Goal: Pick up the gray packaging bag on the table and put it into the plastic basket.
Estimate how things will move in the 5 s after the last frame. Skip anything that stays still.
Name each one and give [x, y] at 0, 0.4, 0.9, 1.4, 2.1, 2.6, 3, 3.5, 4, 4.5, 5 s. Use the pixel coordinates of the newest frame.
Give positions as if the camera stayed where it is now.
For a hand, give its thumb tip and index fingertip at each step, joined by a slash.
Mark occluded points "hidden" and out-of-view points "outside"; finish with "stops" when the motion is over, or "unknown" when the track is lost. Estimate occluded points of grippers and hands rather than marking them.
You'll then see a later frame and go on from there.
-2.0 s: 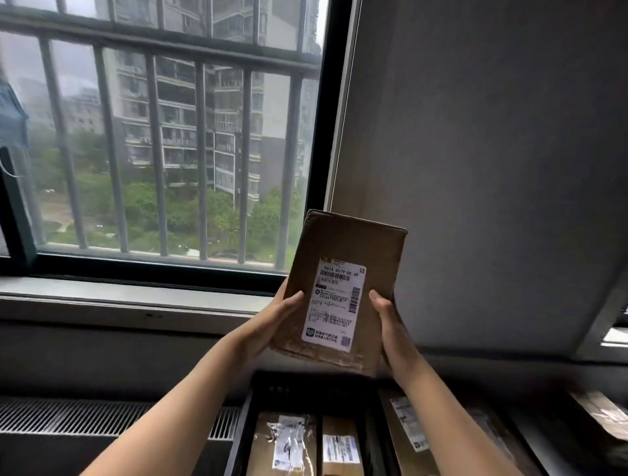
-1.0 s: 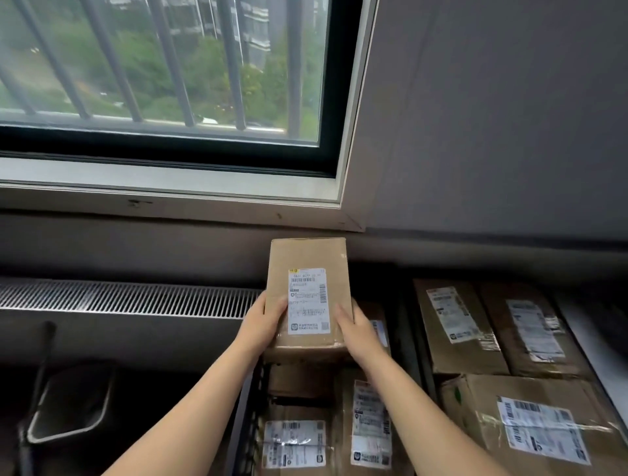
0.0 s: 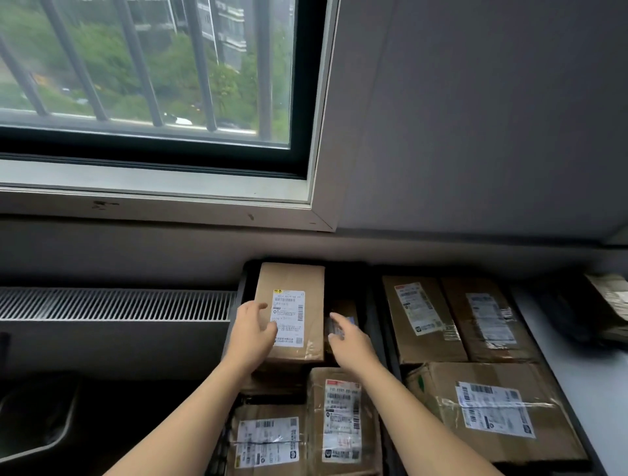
smooth cardboard box with shipping label: [290, 314] [299, 296] stops
small taped cardboard box: [608, 304] [608, 304] [608, 304] [608, 304] [609, 305] [608, 308] outside [620, 247] [584, 200] [586, 181] outside
left hand: [273, 321]/[264, 302] [442, 318]/[438, 313] outside outside outside/[609, 302] outside outside outside outside/[622, 174] outside outside
right hand: [333, 332]/[332, 310] [478, 335]/[471, 322] outside outside outside outside outside outside outside outside outside

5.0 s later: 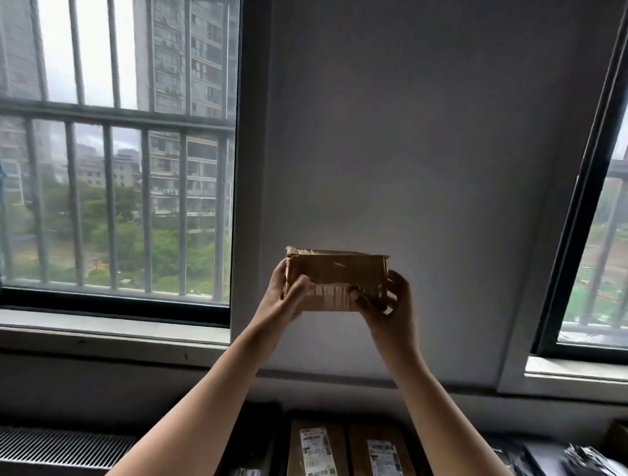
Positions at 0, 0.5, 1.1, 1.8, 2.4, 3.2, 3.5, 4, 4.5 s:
small taped cardboard box: [337, 281] [314, 281] [320, 277] [301, 290] [294, 295] [305, 305] [300, 305] [322, 319] [322, 320]
left hand: [311, 279]/[303, 258] [293, 290]/[291, 271] [287, 278]/[278, 263] [272, 269]/[296, 278] [244, 293]/[278, 289] [288, 343]/[281, 291] [281, 338]/[274, 273] [296, 308]/[295, 287] [307, 334]/[288, 283]
right hand: [353, 293]/[377, 272] [359, 287]/[362, 262] [349, 290]/[355, 273] [321, 305]/[321, 285] [324, 310]/[331, 311] [317, 341]/[332, 297] [334, 324]/[330, 295] [336, 328]/[362, 283] [336, 341]/[363, 293]

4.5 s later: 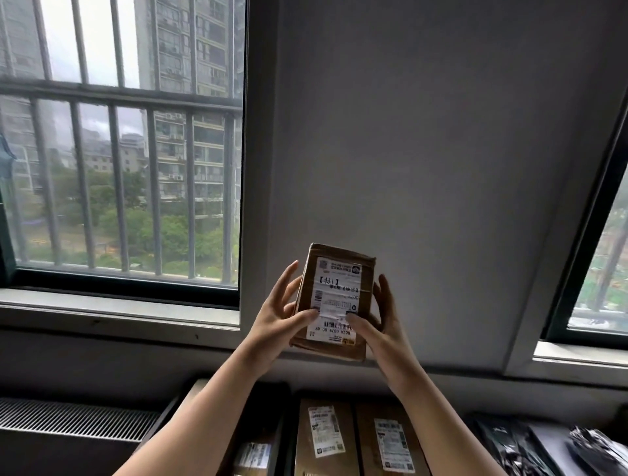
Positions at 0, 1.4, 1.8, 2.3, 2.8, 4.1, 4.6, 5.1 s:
small taped cardboard box: [335, 301] [323, 355] [307, 345] [281, 385] [251, 409] [253, 425] stops
left hand: [320, 315]/[300, 265] [303, 350]/[297, 334] [294, 348]/[290, 344] [269, 382]/[265, 379] [236, 403]/[236, 411] [250, 423]/[249, 420] [505, 471]/outside outside
right hand: [349, 322]/[376, 275] [355, 318]/[367, 303] [313, 354]/[314, 346] [293, 386]/[299, 382] [261, 403]/[272, 398] [254, 431]/[266, 422] outside outside

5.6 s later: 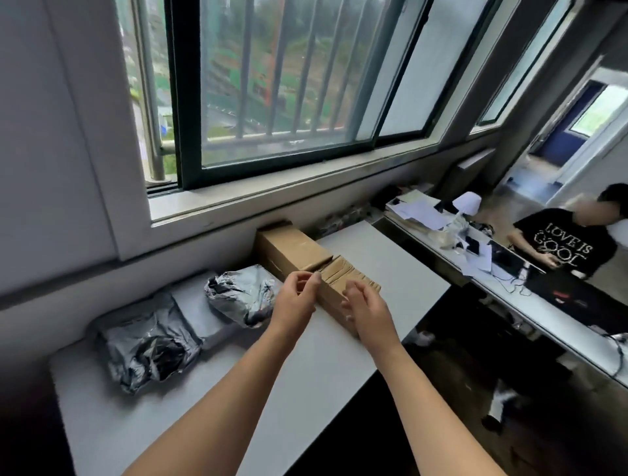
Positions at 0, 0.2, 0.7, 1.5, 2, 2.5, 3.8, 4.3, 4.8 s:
creased cardboard box: [343, 287] [343, 287] [343, 287] [343, 297] [316, 287] [146, 349] hidden hidden hidden
left hand: [316, 272]/[318, 277] [329, 267]/[329, 271] [341, 272]/[338, 279] [340, 287]/[328, 286] [326, 287]/[289, 268] [146, 464]/[21, 402] unknown
right hand: [346, 283]/[341, 285] [365, 271]/[358, 276] [383, 266]/[378, 271] [376, 272]/[367, 285] [374, 275]/[347, 274] [263, 371]/[236, 333] unknown

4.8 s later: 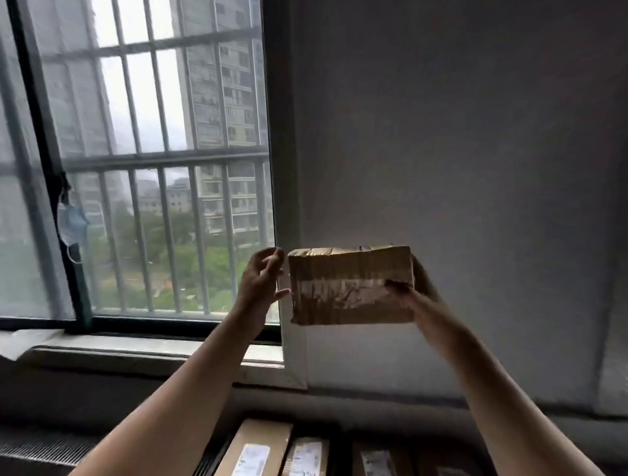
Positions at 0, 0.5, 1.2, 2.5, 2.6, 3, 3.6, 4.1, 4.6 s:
creased cardboard box: [351, 285] [345, 281] [350, 274] [339, 287] [339, 290] [334, 281] [336, 291] [335, 307] [337, 334]
left hand: [282, 251]/[283, 250] [319, 274]/[307, 248] [313, 251]/[329, 257] [283, 269]/[301, 277] [277, 267]/[306, 280] [309, 297]/[290, 266] [293, 277]/[297, 281] [279, 267]/[309, 274] [314, 292]/[311, 293]
right hand: [381, 287]/[391, 256] [388, 285]/[399, 255] [365, 281]/[379, 260] [361, 288]/[384, 263] [362, 291]/[383, 266] [369, 310]/[385, 291] [370, 305]/[382, 286] [358, 305]/[371, 273] [376, 287]/[372, 297]

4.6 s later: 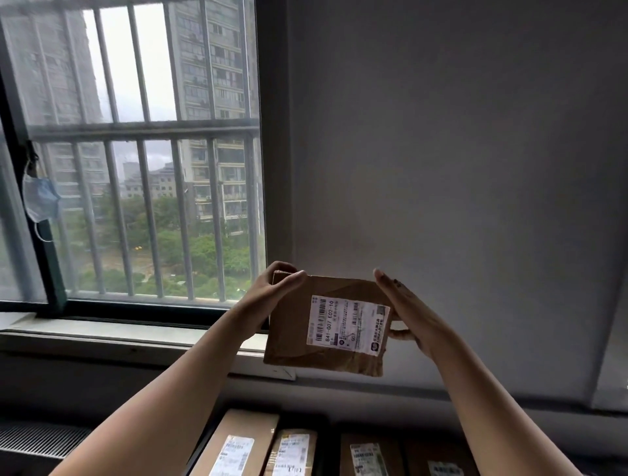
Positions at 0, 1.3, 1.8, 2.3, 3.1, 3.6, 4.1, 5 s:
creased cardboard box: [330, 323] [190, 451] outside outside outside outside outside hidden
left hand: [305, 276]/[301, 278] [191, 436]/[196, 415] outside outside outside outside outside outside
right hand: [376, 271]/[369, 284] [218, 431]/[227, 442] outside outside outside outside outside outside

